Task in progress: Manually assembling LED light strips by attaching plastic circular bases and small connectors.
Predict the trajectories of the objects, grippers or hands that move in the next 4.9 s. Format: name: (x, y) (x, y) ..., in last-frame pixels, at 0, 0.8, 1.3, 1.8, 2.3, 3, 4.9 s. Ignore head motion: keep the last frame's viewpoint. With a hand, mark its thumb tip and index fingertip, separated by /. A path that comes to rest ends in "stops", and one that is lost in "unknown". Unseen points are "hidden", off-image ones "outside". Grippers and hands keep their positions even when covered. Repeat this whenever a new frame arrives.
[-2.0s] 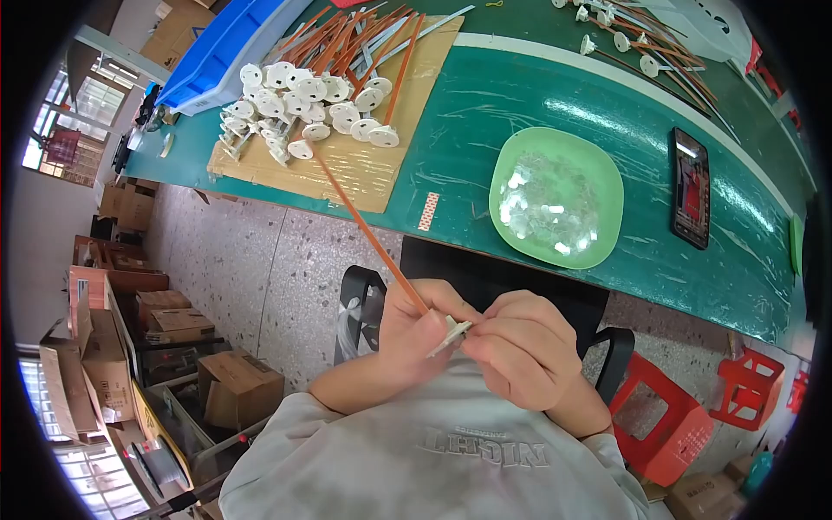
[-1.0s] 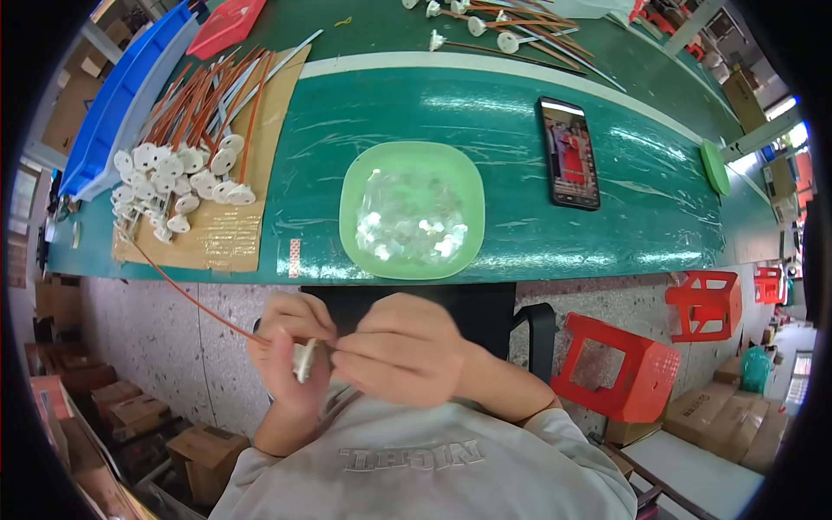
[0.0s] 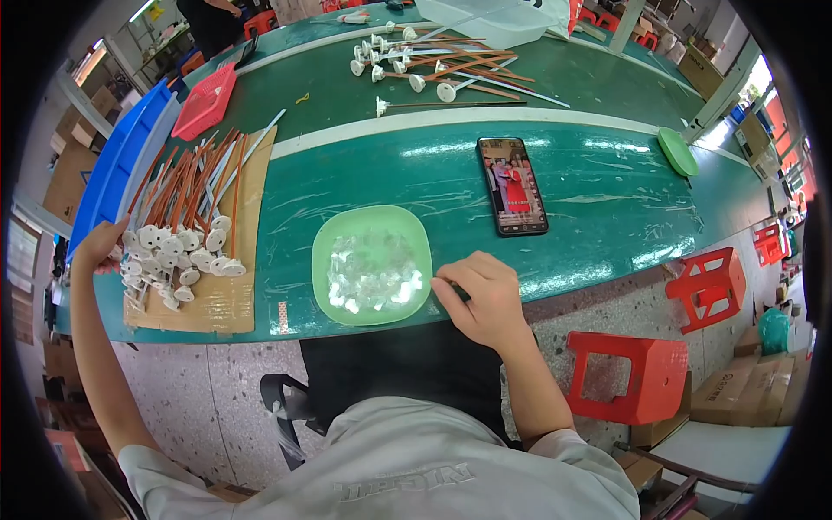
orange-backed LED strip with white round base: (137, 201) (153, 187) (159, 175) hidden hidden (135, 222) (135, 222)
left hand: (130, 218)/(121, 253) (152, 208)/(133, 229) (151, 197)/(124, 202) (248, 282)/(239, 282) (127, 276)/(115, 262) (184, 219)/(169, 197) (280, 328)/(263, 321)
right hand: (442, 280)/(449, 278) (437, 279)/(446, 277) (439, 279)/(449, 277) (462, 279)/(466, 275) (460, 271)/(462, 271) (459, 271)/(463, 272) unknown

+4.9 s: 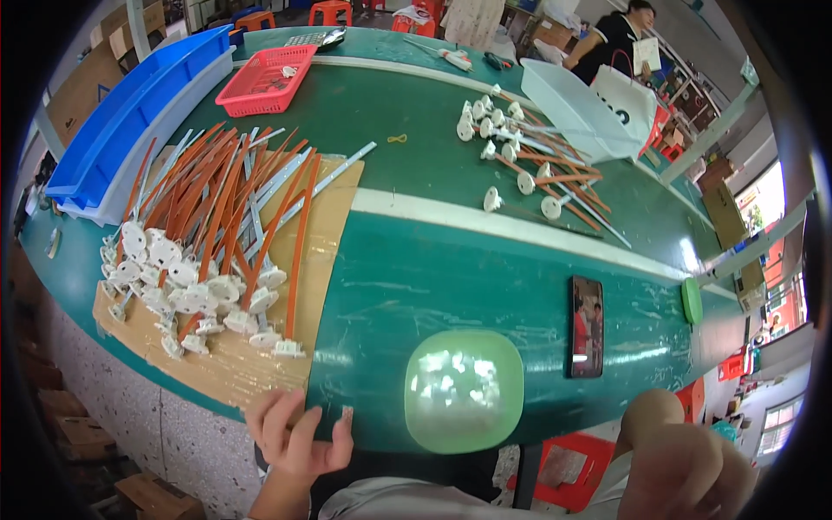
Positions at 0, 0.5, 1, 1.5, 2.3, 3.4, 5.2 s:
bunch of LED strips with white bases: (533, 153) (533, 153) (527, 156) (530, 169) (524, 152) (468, 217) (475, 225)
LED strip with white round base: hidden hidden hidden hidden hidden (503, 126) (493, 150)
left hand: (335, 424)/(316, 415) (345, 439)/(324, 426) (336, 435)/(317, 430) (338, 433)/(325, 423) (351, 438)/(330, 425) (343, 428)/(328, 425) unknown

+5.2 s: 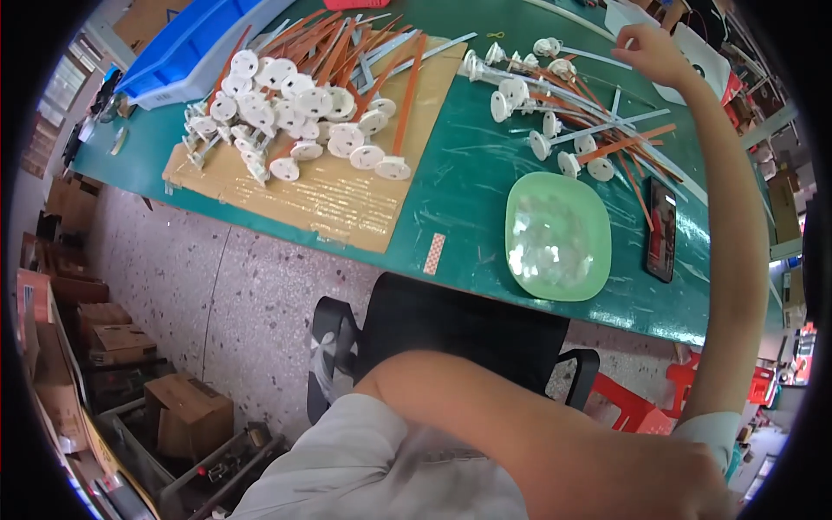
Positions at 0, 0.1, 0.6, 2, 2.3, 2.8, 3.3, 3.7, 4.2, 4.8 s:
LED strip with white round base: (585, 53) (586, 56) (574, 59) hidden hidden hidden hidden (606, 82) stops
LED strip with white round base: hidden hidden hidden (510, 269) (473, 336) (486, 283) (489, 238) (380, 217) (373, 172) (375, 184)
right hand: (619, 52)/(628, 49) (606, 52)/(616, 49) (568, 49)/(562, 31) (532, 431)/(542, 425) (536, 439)/(550, 435) (550, 402)/(562, 400) (538, 388)/(548, 378) (594, 342)/(613, 323) (661, 291)/(675, 270) (638, 281)/(648, 277)

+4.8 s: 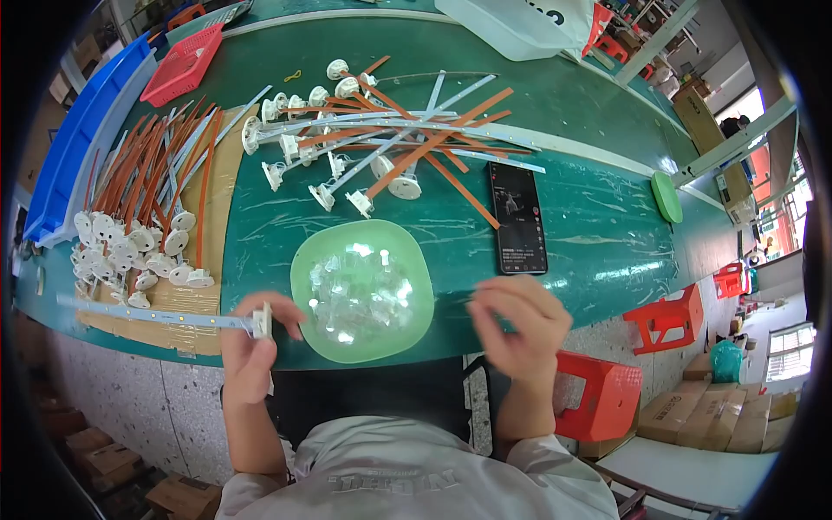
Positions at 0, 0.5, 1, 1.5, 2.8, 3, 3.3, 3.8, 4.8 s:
LED strip with white round base: (169, 317) (156, 325) (160, 339) (164, 326) (244, 461) (254, 474) (238, 463) (248, 464) (264, 462)
left hand: (275, 343)/(288, 303) (269, 324)/(279, 281) (274, 330)/(279, 286) (249, 323)/(264, 282) outside/(368, 438) outside/(390, 482) outside/(374, 465) outside/(351, 494) (311, 508)/(343, 437)
right hand: (483, 296)/(491, 290) (376, 333)/(351, 311) (373, 323)/(357, 315) (405, 339)/(406, 323) (380, 429)/(390, 420) (382, 434)/(394, 420) (380, 430)/(385, 422) (369, 438)/(372, 430) (385, 435)/(389, 430)

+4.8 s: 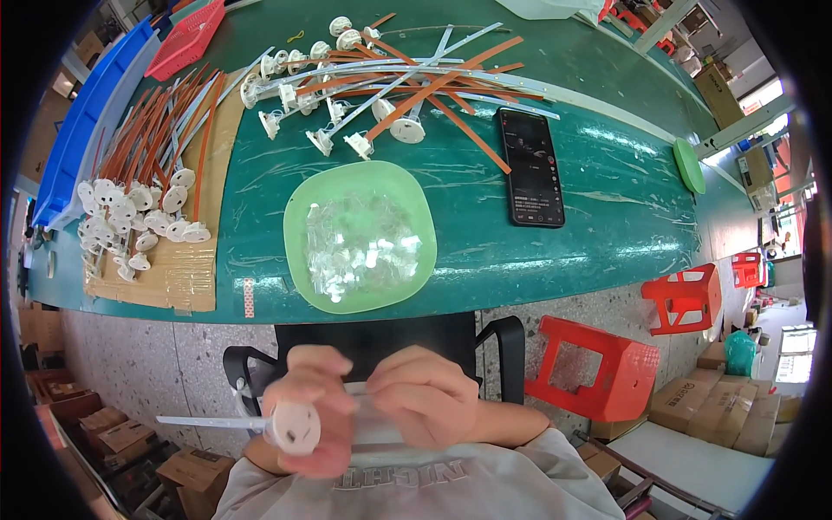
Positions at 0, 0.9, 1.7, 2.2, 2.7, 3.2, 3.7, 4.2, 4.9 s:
LED strip with white round base: (234, 422) (244, 389) (224, 411) (177, 398) (133, 339) (108, 338) (136, 314) (150, 277) (50, 183)
left hand: (283, 478)/(321, 399) (333, 427)/(382, 369) (338, 439)/(356, 388) (319, 438)/(351, 385) (252, 416)/(319, 365) (241, 430)/(298, 348) (278, 448)/(345, 362) (305, 416)/(372, 326) (75, 219)/(70, 238)
right hand: (375, 400)/(378, 394) (380, 402)/(375, 397) (369, 418)/(357, 408) (334, 413)/(320, 403) (320, 388)/(296, 385) (312, 412)/(271, 389) (328, 397)/(294, 361) (317, 380)/(295, 343) (524, 253)/(524, 251)

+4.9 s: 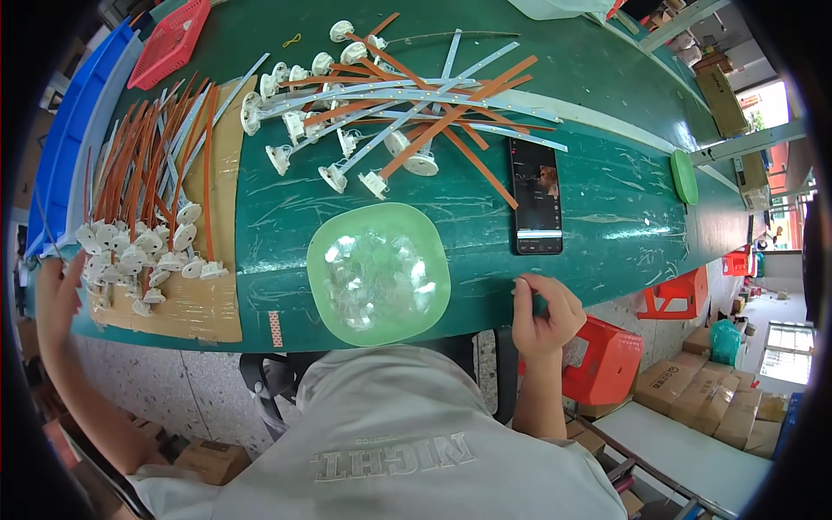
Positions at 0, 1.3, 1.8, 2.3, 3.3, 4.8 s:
orange-backed LED strip with white round base: (450, 117) (450, 117) (450, 117) (455, 117) (497, 147) (316, 193)
LED strip with white round base: (417, 108) (417, 108) (417, 108) (418, 91) (425, 98) (425, 98)
left hand: (77, 254)/(74, 273) (53, 250)/(49, 244) (377, 170)/(346, 160) (400, 186)/(381, 170) (400, 191)/(397, 187) (377, 359)/(380, 302)
right hand: (526, 279)/(527, 279) (511, 264)/(515, 262) (510, 263)/(514, 261) (510, 264)/(515, 262) (519, 271)/(523, 270) (414, 330)/(425, 314)

